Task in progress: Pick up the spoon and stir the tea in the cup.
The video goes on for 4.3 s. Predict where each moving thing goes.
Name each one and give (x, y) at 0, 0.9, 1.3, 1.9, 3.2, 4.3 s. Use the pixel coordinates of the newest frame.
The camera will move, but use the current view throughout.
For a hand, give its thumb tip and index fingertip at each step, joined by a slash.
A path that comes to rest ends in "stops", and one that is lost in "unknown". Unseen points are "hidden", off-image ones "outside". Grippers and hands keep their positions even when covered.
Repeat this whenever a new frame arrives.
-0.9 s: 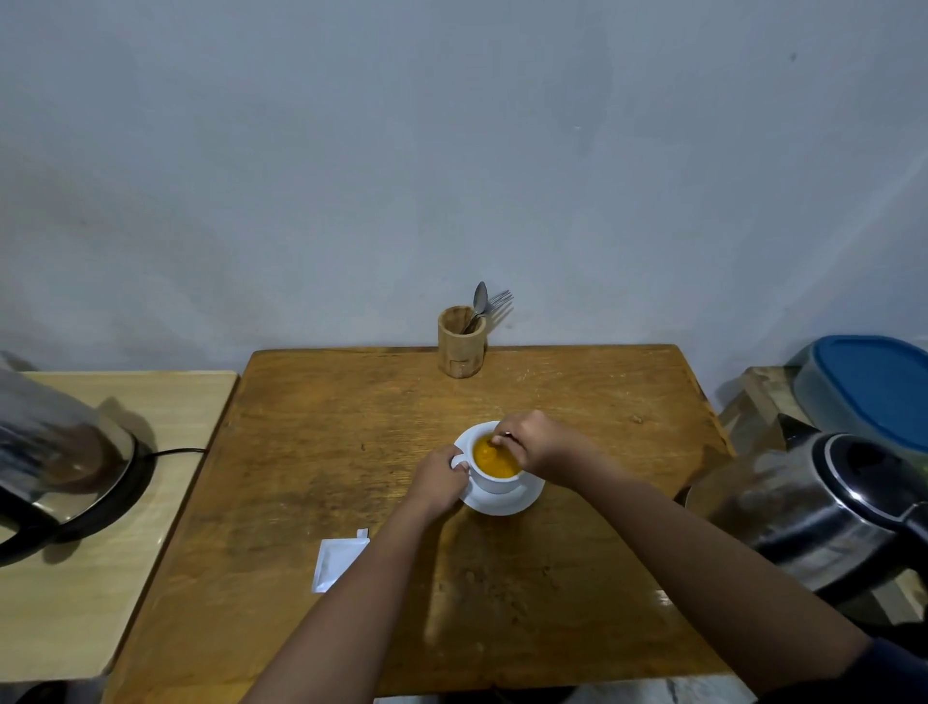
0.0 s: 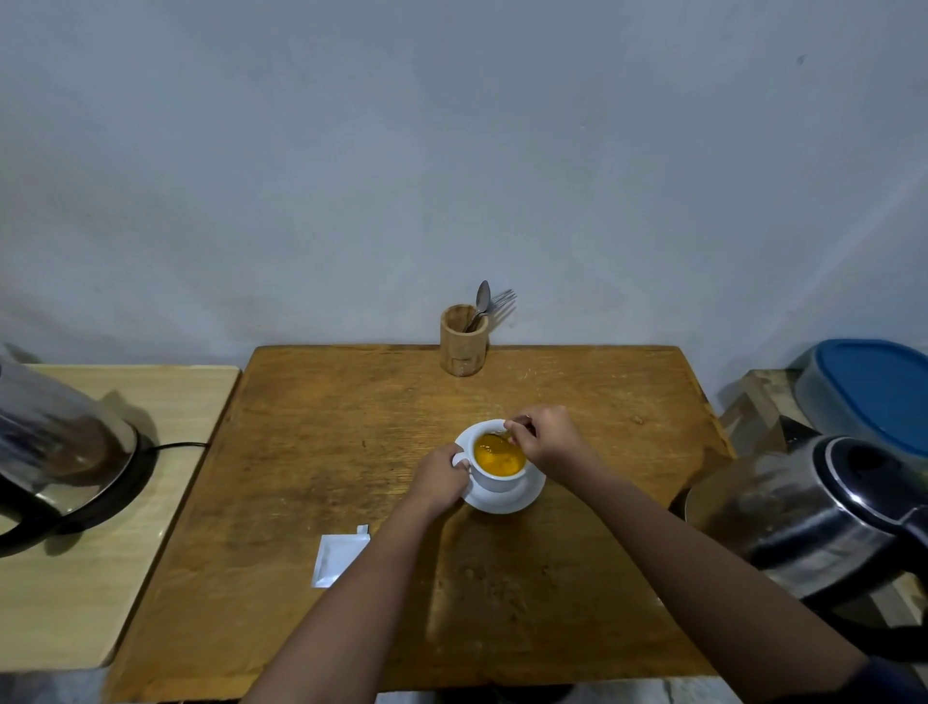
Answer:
metal spoon: (516, 428) (505, 447) (519, 442) (508, 431) (569, 418) (580, 492)
right hand: (508, 422)/(507, 438) (501, 447)/(492, 447) (512, 441)/(507, 441) (501, 429)/(497, 433) (605, 406)/(605, 402) (579, 521)/(583, 518)

